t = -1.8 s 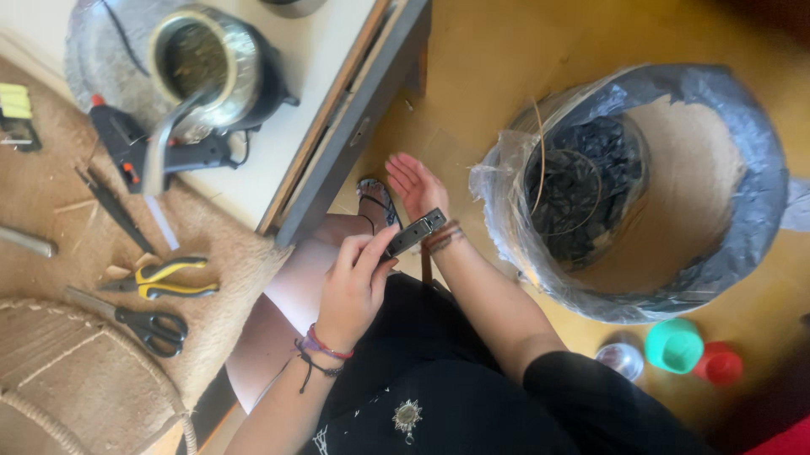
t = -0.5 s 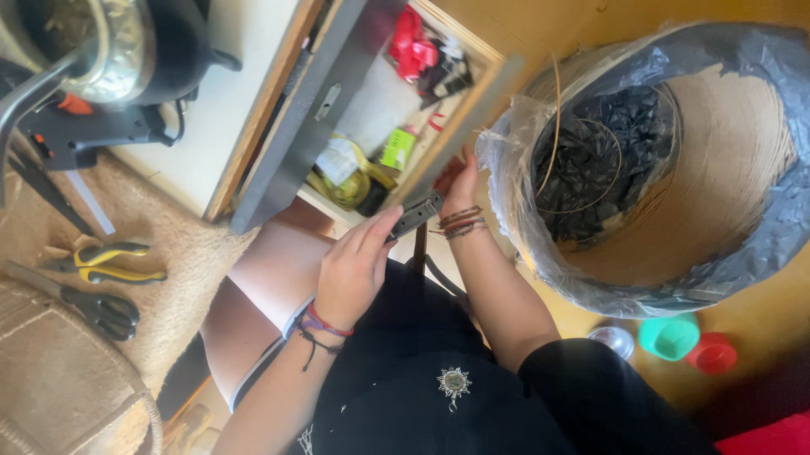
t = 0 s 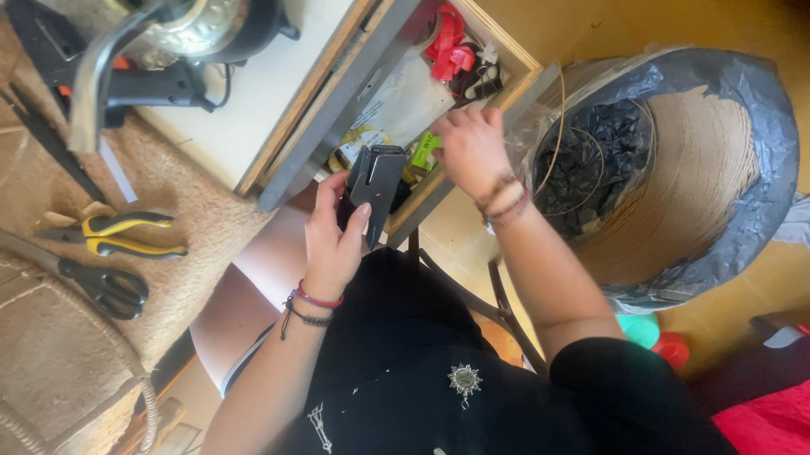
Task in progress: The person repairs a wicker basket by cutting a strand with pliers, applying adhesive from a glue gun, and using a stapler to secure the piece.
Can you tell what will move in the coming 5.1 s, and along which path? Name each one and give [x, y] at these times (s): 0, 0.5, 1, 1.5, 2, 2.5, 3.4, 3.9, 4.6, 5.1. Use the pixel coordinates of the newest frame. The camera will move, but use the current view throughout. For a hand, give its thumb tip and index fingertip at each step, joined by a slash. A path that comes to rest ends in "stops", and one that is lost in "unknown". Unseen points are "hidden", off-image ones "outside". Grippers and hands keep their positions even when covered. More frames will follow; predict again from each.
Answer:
gray metal plier stapler: [375, 187] [366, 235] [386, 267] [391, 245] [381, 250] [378, 249] [394, 240] [390, 256] [264, 454] outside
wooden drawer with gray front: [437, 114] [437, 114] [437, 114] [437, 114] [437, 114] [437, 114] [431, 114] [383, 115] hidden hidden
small green staple box: [427, 150] [427, 150] [416, 154] [414, 166] [421, 166] [422, 153] [422, 153] hidden hidden hidden
strip of staples: hidden hidden hidden hidden [383, 197] [379, 192] [390, 170] [381, 182] [268, 373] outside
left hand: [364, 203]/[348, 171] [332, 212]/[354, 210] [381, 208]/[393, 202] [382, 194]/[380, 188] [365, 214]/[363, 213] [361, 204]/[358, 211] [371, 186]/[374, 190] [362, 200]/[367, 204] [199, 397]/[235, 398] outside
right hand: [437, 154]/[436, 133] [428, 160]/[427, 125] [427, 152]/[413, 130] [428, 170]/[417, 143] [427, 161]/[406, 148] [433, 138]/[424, 139] [419, 200]/[467, 148] [416, 114]/[389, 91] [265, 378]/[259, 366] outside/[63, 454]

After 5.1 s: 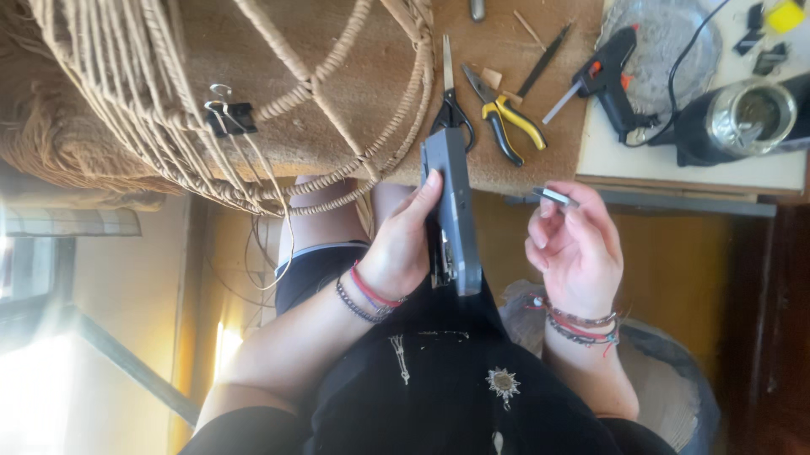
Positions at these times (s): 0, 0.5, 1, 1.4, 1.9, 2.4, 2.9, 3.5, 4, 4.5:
gray metal plier stapler: [452, 212] [473, 180] [503, 145] [503, 126] [472, 54] [469, 96] [465, 114] [470, 121] [460, 115] [466, 108]
strip of staples: [557, 197] [557, 270] [579, 228] [582, 190] [570, 160] [560, 133] [549, 162] hidden hidden hidden
stapler spring pusher rod: hidden hidden hidden hidden [610, 140] [527, 67] [527, 67] [527, 67] [526, 78] [622, 130]
left hand: [442, 169]/[464, 183] [445, 158]/[481, 160] [491, 122]/[502, 131] [495, 122]/[491, 108] [446, 46]/[455, 37] [442, 73]/[472, 69] [440, 101]/[468, 89] [446, 108]/[475, 100] [437, 99]/[466, 93] [442, 93]/[465, 79]
right hand: [570, 214]/[550, 185] [571, 282]/[575, 270] [543, 199]/[554, 181] [549, 158]/[548, 179] [647, 191]/[657, 200] [568, 132]/[578, 102] [552, 167]/[554, 143] [525, 163]/[518, 162] [538, 134]/[553, 121] [668, 196]/[666, 210]

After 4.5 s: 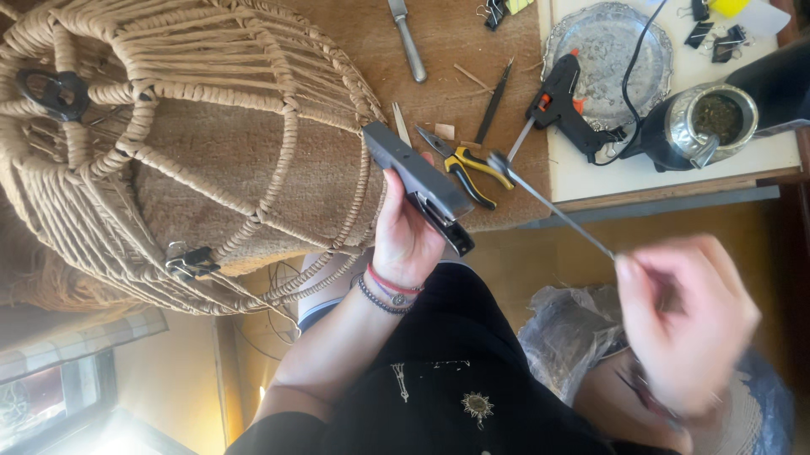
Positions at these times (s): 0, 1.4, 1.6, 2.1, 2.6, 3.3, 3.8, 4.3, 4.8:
gray metal plier stapler: [418, 181] [458, 189] [464, 192] [360, 274] [289, 357] [304, 303] [308, 305] [320, 299] [344, 286]
loose tan wicker strand: [278, 311] [278, 311] [278, 311] [278, 311] [278, 311] [281, 294] [253, 305] [246, 309] [245, 305]
left hand: [391, 174]/[411, 154] [434, 184]/[446, 169] [439, 194]/[443, 173] [357, 293]/[346, 252] [285, 396]/[272, 336] [215, 333]/[226, 336] [186, 332]/[198, 331] [191, 326]/[205, 327] [206, 330]/[215, 314]
right hand: [627, 252]/[629, 265] [529, 222]/[531, 233] [524, 214]/[529, 229] [438, 278]/[434, 282] [320, 368]/[321, 351] [321, 324]/[322, 284] [325, 322]/[326, 276] [339, 299]/[341, 292] [355, 311]/[358, 270]

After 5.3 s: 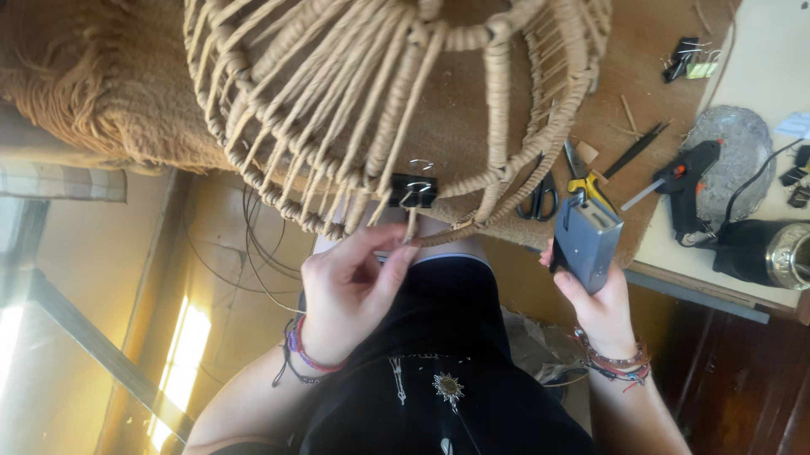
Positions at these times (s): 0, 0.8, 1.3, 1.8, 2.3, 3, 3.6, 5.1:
gray metal plier stapler: [586, 240] [586, 110] [576, 130] stops
black tweezers: [634, 150] [634, 150] [649, 133] [704, 201] [476, 266] [455, 248] [446, 236] [450, 227]
loose tan wicker strand: [409, 236] [408, 242] [408, 242] [408, 242] [415, 236] [417, 231] [415, 226] [409, 217]
left hand: [405, 251]/[405, 236] [423, 257]/[440, 260] [538, 243]/[564, 239] [409, 270]/[396, 223] [416, 252]/[413, 235] [420, 247]/[409, 234] [409, 243]/[404, 241] [403, 235]/[402, 237]
right hand: [557, 272]/[554, 248] [552, 141]/[611, 119] [634, 146]/[663, 133] [697, 217]/[699, 199] [486, 268]/[473, 252] [483, 267]/[464, 245] [482, 248]/[455, 237] [451, 241]/[450, 231]

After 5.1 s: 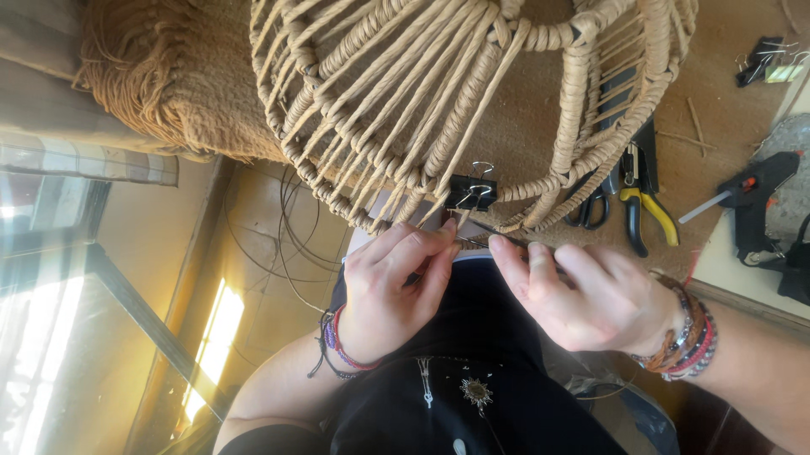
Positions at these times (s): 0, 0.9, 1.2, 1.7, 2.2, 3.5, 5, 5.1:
black tweezers: [500, 235] [493, 231] [513, 254] [510, 256] [505, 261] [490, 267] [480, 256] [480, 256]
loose tan wicker strand: [459, 224] [457, 225] [455, 225] [456, 235] [456, 247] [457, 250] [452, 242] [452, 242]
left hand: [453, 241]/[452, 244] [452, 241]/[450, 245] [450, 240]/[449, 245] [465, 265]/[453, 236] [454, 269]/[454, 247] [451, 271]/[451, 260] [447, 259]/[443, 266] [446, 257]/[441, 267]
right hand: [501, 249]/[501, 239] [503, 248]/[498, 238] [518, 269]/[492, 236] [524, 272]/[502, 243] [542, 282]/[526, 264] [528, 286]/[507, 267] [514, 273]/[499, 258] [516, 274]/[497, 260]

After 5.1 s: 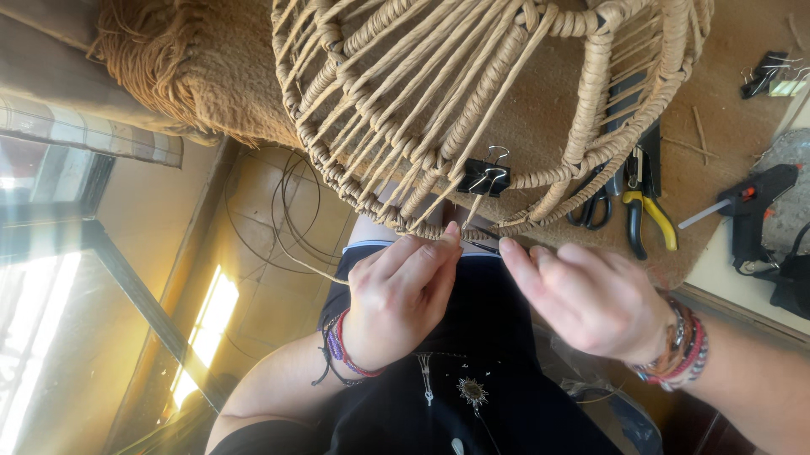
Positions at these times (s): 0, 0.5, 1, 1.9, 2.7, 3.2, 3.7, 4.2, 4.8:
black tweezers: [491, 241] [487, 241] [488, 243] [484, 239] [486, 233] [487, 235] [551, 234] [685, 136] [684, 125]
left hand: [459, 239]/[453, 248] [458, 240]/[454, 244] [456, 238]/[451, 247] [451, 243]/[456, 245] [458, 237]/[454, 246] [461, 242]/[458, 236] [458, 234]/[456, 231] [458, 223]/[455, 217] [467, 238]/[465, 234]
right hand: [525, 260]/[507, 245] [530, 260]/[507, 242] [516, 270]/[500, 243] [530, 261]/[497, 245] [511, 256]/[501, 239] [527, 256]/[506, 237] [587, 255]/[592, 244] [696, 183]/[709, 139] [610, 171]/[666, 156]

